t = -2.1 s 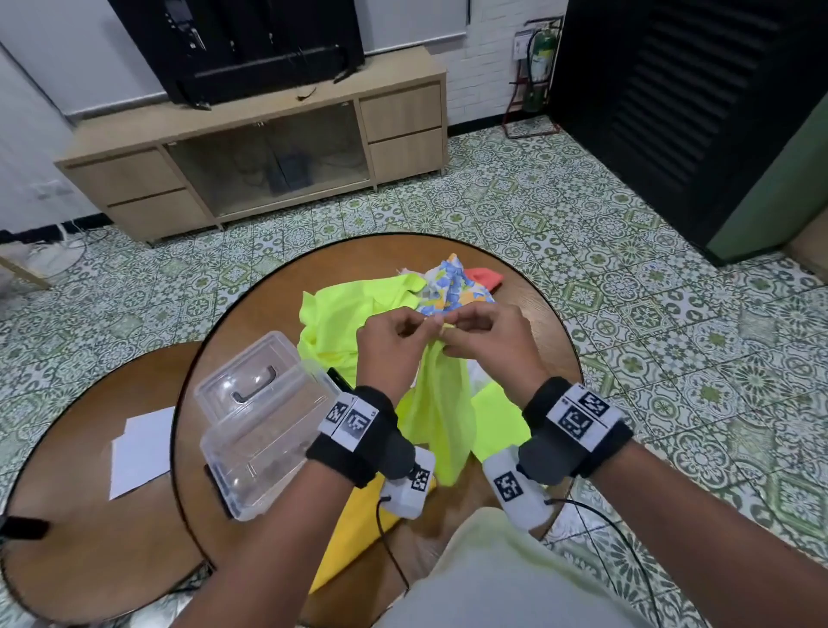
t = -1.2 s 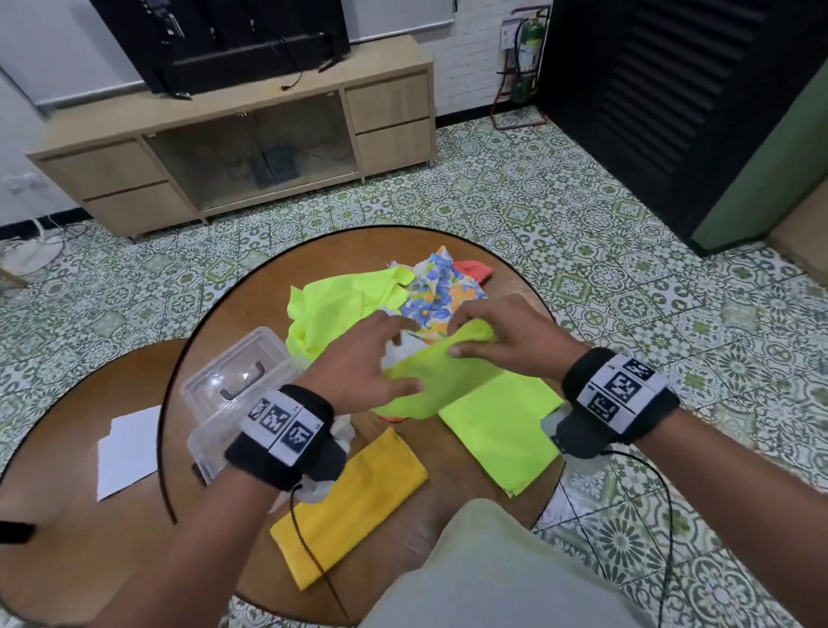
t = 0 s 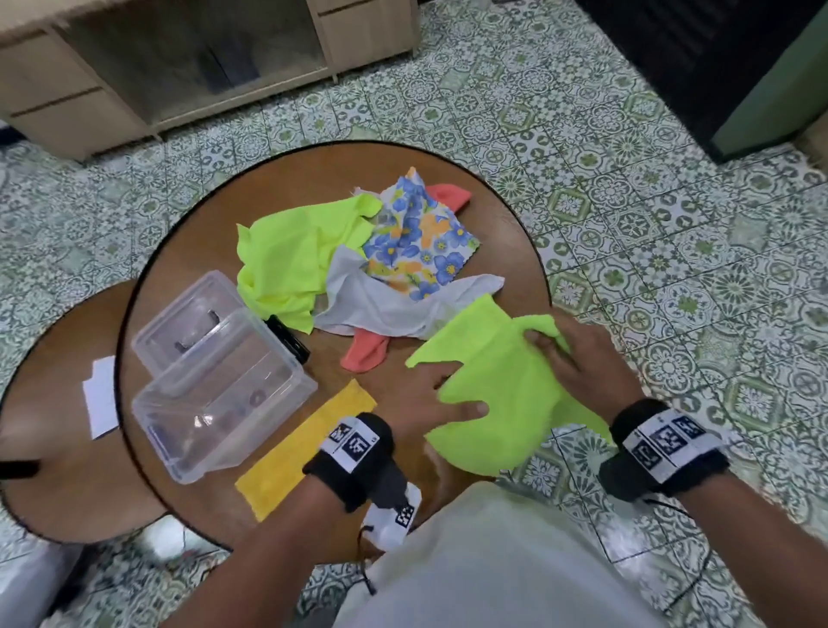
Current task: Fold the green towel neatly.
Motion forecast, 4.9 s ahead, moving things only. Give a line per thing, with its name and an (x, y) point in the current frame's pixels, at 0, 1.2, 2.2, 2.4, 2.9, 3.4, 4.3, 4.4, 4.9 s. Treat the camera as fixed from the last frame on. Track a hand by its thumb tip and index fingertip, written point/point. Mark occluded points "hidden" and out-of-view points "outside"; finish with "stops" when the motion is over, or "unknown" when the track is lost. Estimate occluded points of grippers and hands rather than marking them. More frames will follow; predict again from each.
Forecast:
neon green towel: (507, 395) (483, 363) (475, 375) stops
neon green towel: (300, 249) (300, 249) (300, 249) (300, 249) (306, 246) (289, 241) (305, 273) (323, 281) (317, 284)
left hand: (489, 408)/(472, 378) (434, 355)/(418, 335) (322, 273)/(306, 247) (312, 284)/(287, 242) (326, 291)/(321, 278) (300, 258)/(302, 262) (46, 140)/(65, 103) (71, 178)/(110, 154) (36, 235)/(61, 225)
right hand: (532, 331)/(525, 322) (519, 327)/(516, 322) (470, 352)/(468, 337) (467, 369)/(454, 345) (431, 381)/(411, 362) (352, 314)/(339, 297) (410, 247)/(403, 236) (440, 224)/(433, 216) (513, 174)/(498, 155)

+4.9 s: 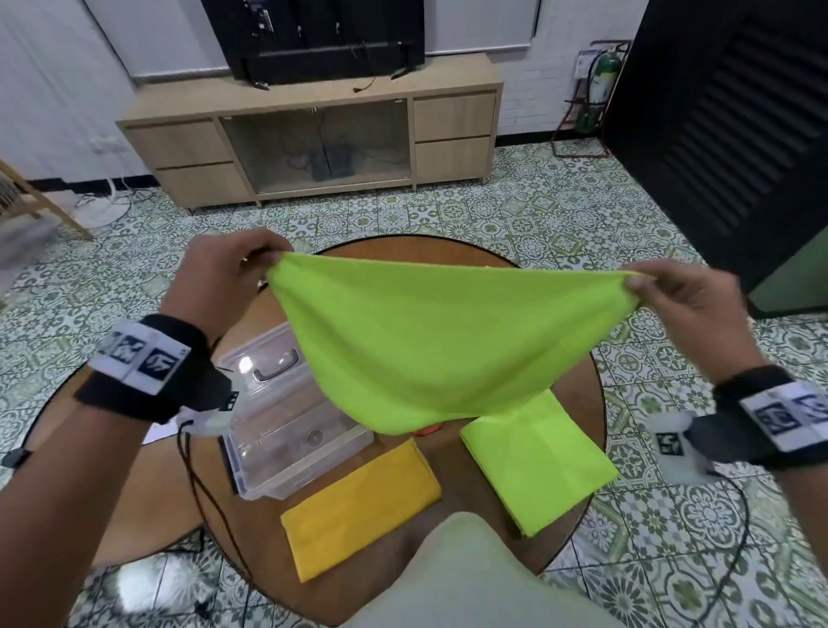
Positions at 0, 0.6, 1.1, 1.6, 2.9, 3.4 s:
neon green towel: (440, 337) (474, 374) (438, 326) (454, 338) (453, 355) (428, 358)
left hand: (278, 257)/(300, 254) (439, 165)/(446, 161) (435, 177)/(397, 98) (396, 354)/(400, 345) (451, 267)/(442, 242) (431, 252)/(433, 252)
right hand: (625, 283)/(619, 267) (445, 202)/(443, 174) (428, 193)/(412, 128) (449, 204)/(443, 196) (456, 254)/(477, 234) (458, 269)/(461, 265)

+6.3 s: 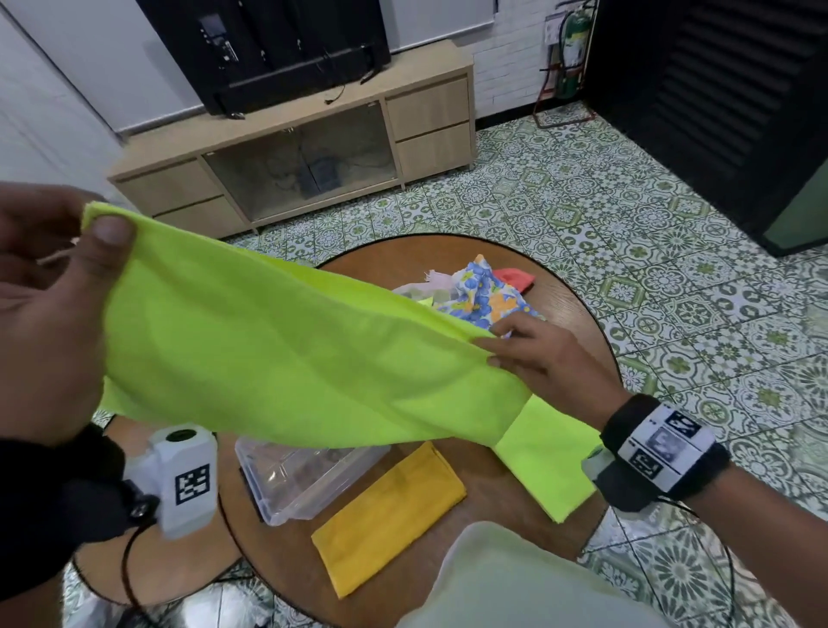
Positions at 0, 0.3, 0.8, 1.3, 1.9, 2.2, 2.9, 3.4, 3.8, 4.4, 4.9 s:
neon green towel: (304, 356) (307, 356) (284, 339) (363, 366) (431, 372) (428, 348) (432, 416) (406, 423) (390, 426) (372, 422) (498, 390)
right hand: (494, 357)/(474, 342) (493, 355)/(462, 321) (502, 332)/(518, 335) (561, 309)/(577, 318) (559, 287)/(563, 276) (481, 315)/(489, 313) (435, 342)/(422, 333) (477, 397)/(464, 374) (459, 408)/(455, 373) (450, 413)/(455, 389) (496, 367)/(500, 356)

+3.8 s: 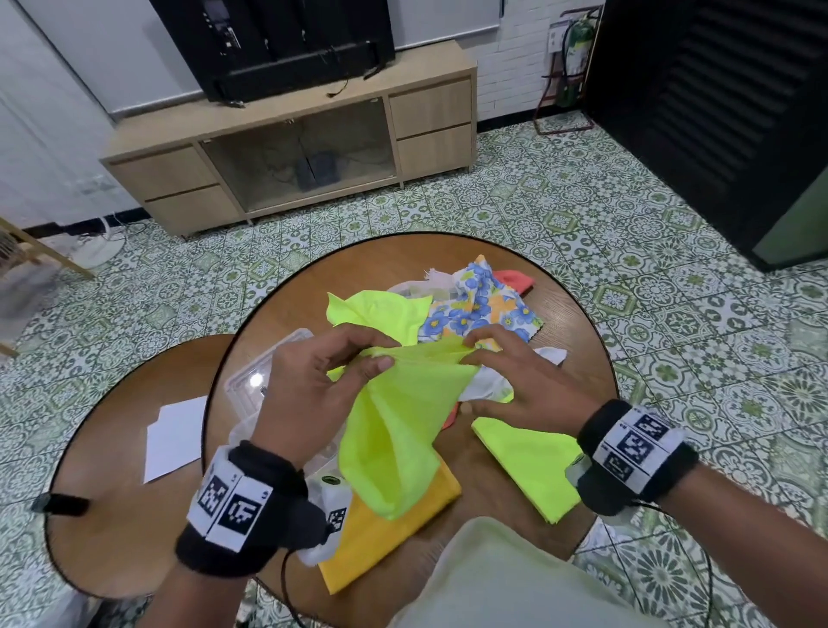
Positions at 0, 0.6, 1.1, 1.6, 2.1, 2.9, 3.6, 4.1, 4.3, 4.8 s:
neon green towel: (399, 421) (381, 416) (507, 388) (544, 417) (544, 406) (514, 409) (457, 370) (458, 380) (463, 394) (497, 389)
left hand: (389, 360)/(391, 346) (359, 359)/(362, 343) (422, 374)/(407, 331) (535, 410)/(499, 352) (516, 416)/(499, 376) (447, 394)/(449, 362) (389, 377)/(407, 355) (448, 323)/(441, 336) (462, 351)/(449, 366) (452, 370)/(458, 358)
right hand: (465, 405)/(462, 371) (456, 411)/(460, 387) (507, 365)/(510, 355) (530, 383)/(548, 368) (547, 368)/(560, 353) (557, 361)/(576, 352) (485, 291)/(469, 271) (510, 286)/(518, 290) (503, 352)/(508, 372) (580, 311)/(573, 306)

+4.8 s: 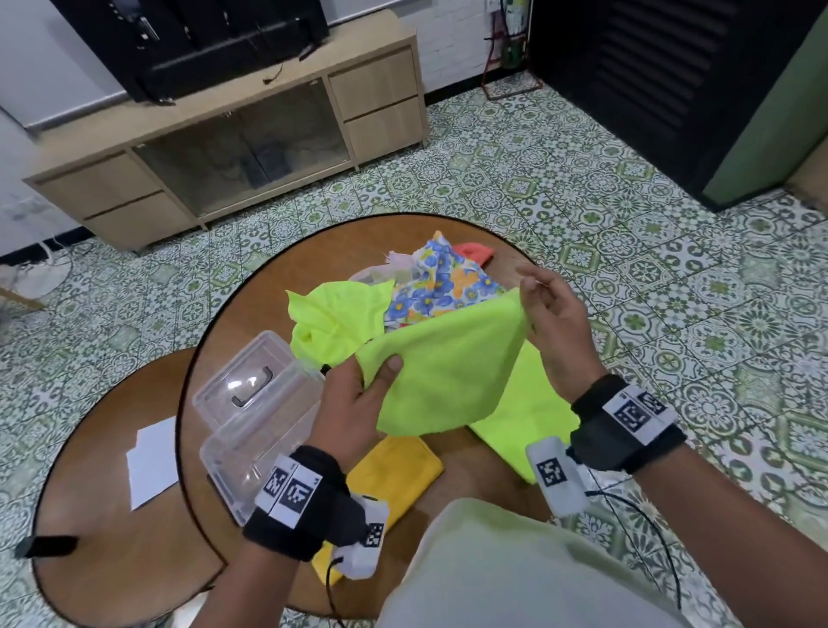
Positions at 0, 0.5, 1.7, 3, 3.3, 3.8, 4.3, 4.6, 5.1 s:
neon green towel: (450, 365) (477, 393) (531, 397) (527, 420) stops
neon green towel: (339, 320) (339, 320) (339, 320) (339, 320) (337, 312) (357, 282) (336, 415) (379, 344) (443, 373)
left hand: (400, 354)/(406, 341) (426, 345)/(437, 334) (502, 362)/(499, 361) (422, 342)/(415, 330) (374, 329)/(362, 328) (348, 268)/(345, 268) (369, 326)/(332, 295) (275, 356)/(269, 343) (409, 358)/(409, 343)
right hand: (523, 275)/(518, 272) (544, 355)/(524, 344) (576, 362)/(563, 364) (522, 382)/(521, 358) (532, 419)/(531, 402) (465, 272)/(453, 253) (354, 274)/(360, 279) (401, 227)/(406, 233) (381, 259)/(408, 283)

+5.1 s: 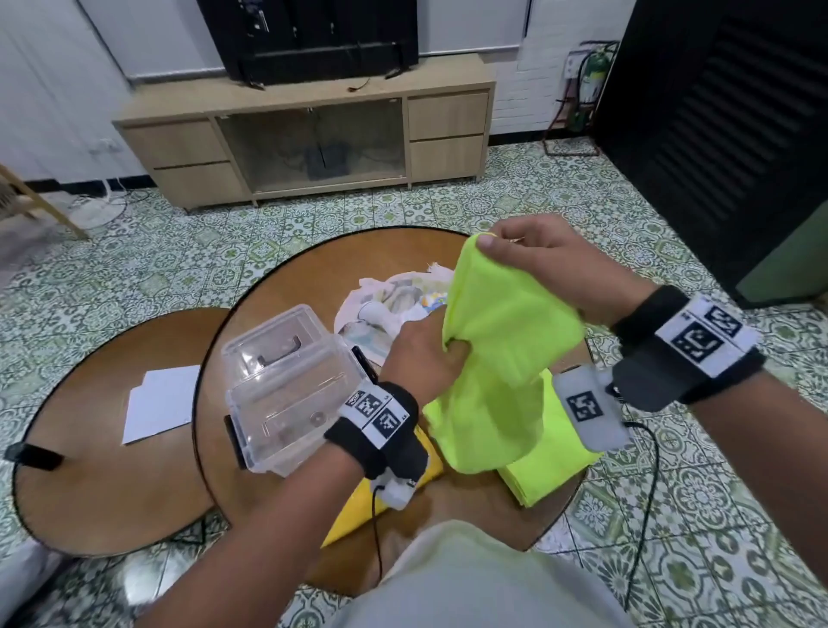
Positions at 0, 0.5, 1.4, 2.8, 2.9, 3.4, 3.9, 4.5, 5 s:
neon green towel: (502, 352) (523, 370) (505, 332) (453, 293) (447, 294) (439, 342) (443, 302) (466, 316) (511, 302)
left hand: (460, 342)/(460, 332) (356, 302)/(354, 304) (464, 212)/(453, 176) (457, 224)/(448, 194) (460, 231)/(454, 210) (465, 272)/(450, 260) (384, 251)/(368, 247) (465, 232)/(432, 202) (481, 312)/(471, 292)
right hand: (476, 242)/(487, 271) (585, 320)/(582, 314) (524, 204)/(515, 196) (493, 288)/(479, 274) (503, 299)/(479, 285) (479, 345)/(483, 356) (537, 288)/(539, 276) (434, 263)/(430, 213) (524, 213)/(518, 195)

